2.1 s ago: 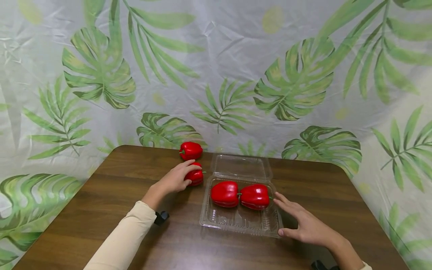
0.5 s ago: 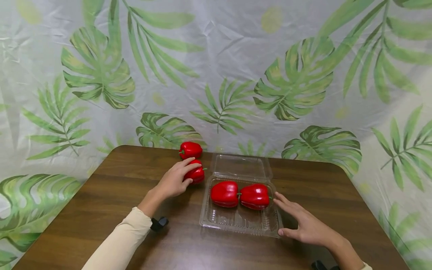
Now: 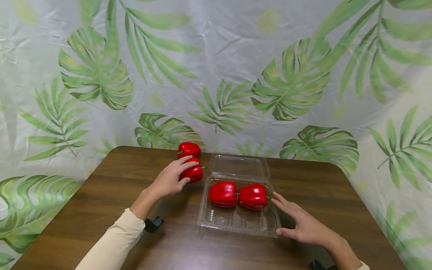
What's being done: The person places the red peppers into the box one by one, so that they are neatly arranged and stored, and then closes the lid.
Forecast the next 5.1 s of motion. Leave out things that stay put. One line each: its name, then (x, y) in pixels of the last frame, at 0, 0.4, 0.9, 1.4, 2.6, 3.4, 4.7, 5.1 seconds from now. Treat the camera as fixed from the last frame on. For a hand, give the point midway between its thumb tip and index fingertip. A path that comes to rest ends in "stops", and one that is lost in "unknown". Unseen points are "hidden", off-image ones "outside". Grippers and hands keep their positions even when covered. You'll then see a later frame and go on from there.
red bell pepper: (191, 171) (194, 173) (199, 176) (209, 184) (241, 204) (249, 214) (255, 218) (256, 218)
left hand: (198, 171) (200, 174) (205, 177) (217, 187) (248, 205) (256, 215) (261, 219) (261, 220)

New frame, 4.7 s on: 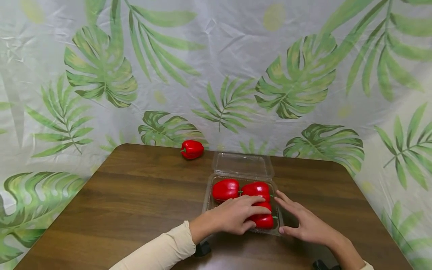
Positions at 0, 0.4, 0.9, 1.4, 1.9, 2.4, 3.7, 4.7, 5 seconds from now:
left hand: (265, 218) (265, 218) (264, 217) (245, 195) (210, 161) (197, 153) (194, 153) stops

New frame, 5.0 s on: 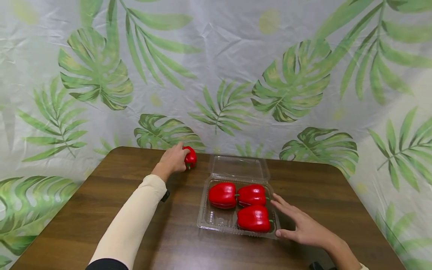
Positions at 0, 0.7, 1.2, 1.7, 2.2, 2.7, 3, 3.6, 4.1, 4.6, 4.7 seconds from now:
red bell pepper: (188, 157) (184, 163) (182, 164) (182, 164) (181, 165) (181, 162) (187, 165) (204, 186) (217, 200) (220, 206) (220, 207)
left hand: (190, 158) (188, 159) (187, 161) (187, 162) (185, 162) (185, 159) (191, 162) (212, 187) (221, 200) (224, 205) (224, 206)

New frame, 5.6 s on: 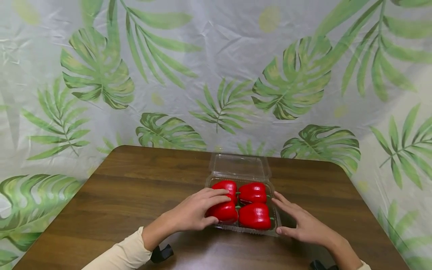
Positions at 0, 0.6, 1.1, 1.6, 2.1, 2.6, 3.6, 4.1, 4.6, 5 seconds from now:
clear plastic clamshell box lid: (240, 166) (240, 166) (240, 166) (240, 166) (240, 166) (240, 166) (239, 166) (239, 163) (240, 156) (243, 151)
left hand: (227, 209) (227, 211) (229, 213) (230, 214) (231, 212) (219, 169) (214, 164) (214, 161) (214, 156) (216, 148)

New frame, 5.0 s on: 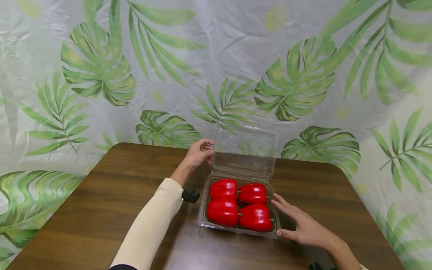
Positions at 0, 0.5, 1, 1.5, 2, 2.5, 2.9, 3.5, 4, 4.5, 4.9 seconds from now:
left hand: (217, 148) (214, 150) (214, 153) (214, 153) (214, 153) (214, 153) (214, 151) (213, 136) (212, 140) (213, 143) (212, 146)
right hand: (274, 214) (273, 213) (273, 213) (274, 210) (283, 163) (278, 151) (276, 152) (279, 155) (282, 151) (284, 151) (286, 153)

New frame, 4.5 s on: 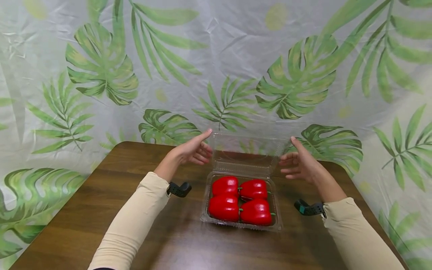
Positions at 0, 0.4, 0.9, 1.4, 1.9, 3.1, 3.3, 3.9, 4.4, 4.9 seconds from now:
clear plastic clamshell box lid: (248, 152) (248, 154) (248, 154) (248, 154) (248, 156) (247, 171) (247, 177) (241, 191) (240, 197) (240, 199)
left hand: (215, 142) (214, 144) (214, 145) (214, 144) (216, 146) (210, 167) (210, 172) (208, 189) (207, 195) (208, 200)
right hand: (285, 149) (287, 151) (287, 152) (287, 152) (289, 154) (289, 179) (289, 185) (283, 205) (280, 211) (277, 213)

